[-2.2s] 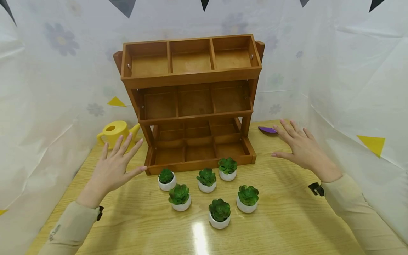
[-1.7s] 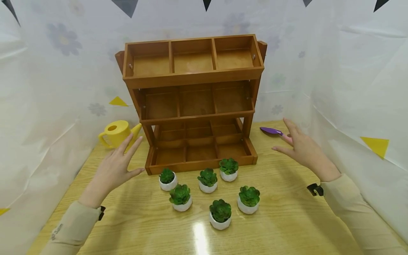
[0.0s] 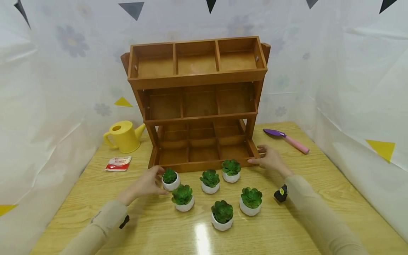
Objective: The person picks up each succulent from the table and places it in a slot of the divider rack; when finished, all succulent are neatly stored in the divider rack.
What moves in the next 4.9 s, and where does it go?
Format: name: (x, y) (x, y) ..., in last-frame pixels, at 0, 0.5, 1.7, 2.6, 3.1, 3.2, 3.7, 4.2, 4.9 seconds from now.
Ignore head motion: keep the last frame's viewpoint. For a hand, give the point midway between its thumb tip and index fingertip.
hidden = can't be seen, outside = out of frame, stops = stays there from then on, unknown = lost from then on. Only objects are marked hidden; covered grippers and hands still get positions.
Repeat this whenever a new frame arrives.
small green succulent in white pot: (171, 179) (170, 179) (168, 172) (169, 155) (169, 154) (170, 154) (171, 155) stops
left hand: (168, 183) (172, 182) (170, 174) (172, 156) stops

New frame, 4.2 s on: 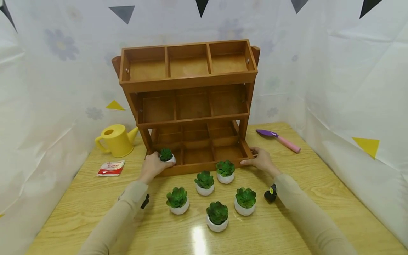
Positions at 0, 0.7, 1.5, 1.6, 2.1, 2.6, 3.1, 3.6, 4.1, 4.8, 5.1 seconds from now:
left hand: (169, 160) (168, 160) (167, 160) (167, 159) (168, 161) (164, 159) (167, 186) (178, 201) stops

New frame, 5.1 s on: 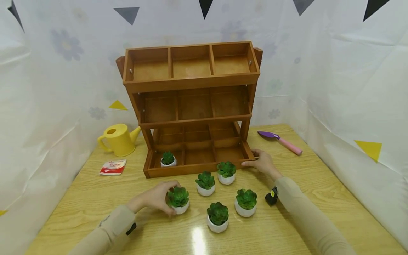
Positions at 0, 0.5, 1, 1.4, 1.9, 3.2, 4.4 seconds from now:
green succulent in white pot: (178, 200) (179, 197) (179, 188) (182, 179) (190, 161) (199, 151) (202, 153)
left hand: (181, 202) (181, 199) (182, 190) (185, 180) (192, 164) (202, 153) (203, 158)

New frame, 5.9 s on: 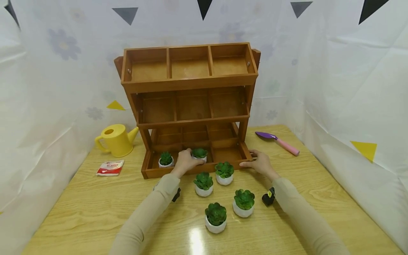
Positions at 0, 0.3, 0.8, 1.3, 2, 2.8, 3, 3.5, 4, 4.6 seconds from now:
left hand: (200, 157) (199, 158) (199, 159) (198, 158) (201, 182) (206, 184) (206, 184) (207, 185) (207, 185) (206, 177)

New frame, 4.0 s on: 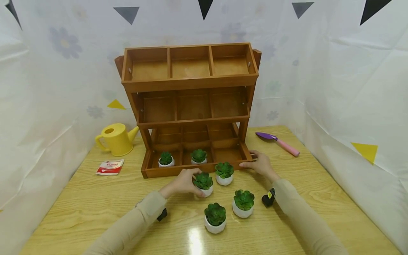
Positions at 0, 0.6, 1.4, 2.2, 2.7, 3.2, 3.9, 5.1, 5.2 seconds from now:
green succulent in white pot: (203, 184) (204, 177) (213, 165) (219, 152) (222, 148) (227, 148) (229, 148) (232, 152) (232, 152)
left hand: (207, 185) (206, 177) (217, 166) (223, 153) (226, 148) (230, 148) (231, 149) stops

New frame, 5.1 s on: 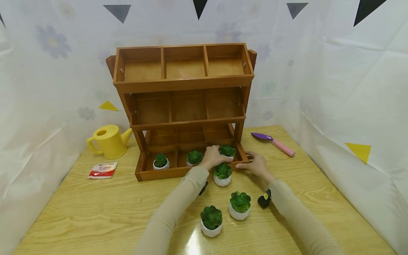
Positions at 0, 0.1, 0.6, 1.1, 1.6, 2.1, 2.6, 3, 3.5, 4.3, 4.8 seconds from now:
left hand: (227, 153) (228, 153) (228, 154) (227, 154) (226, 154) (226, 156) (224, 150) (223, 160) (221, 173) (228, 178) (229, 179)

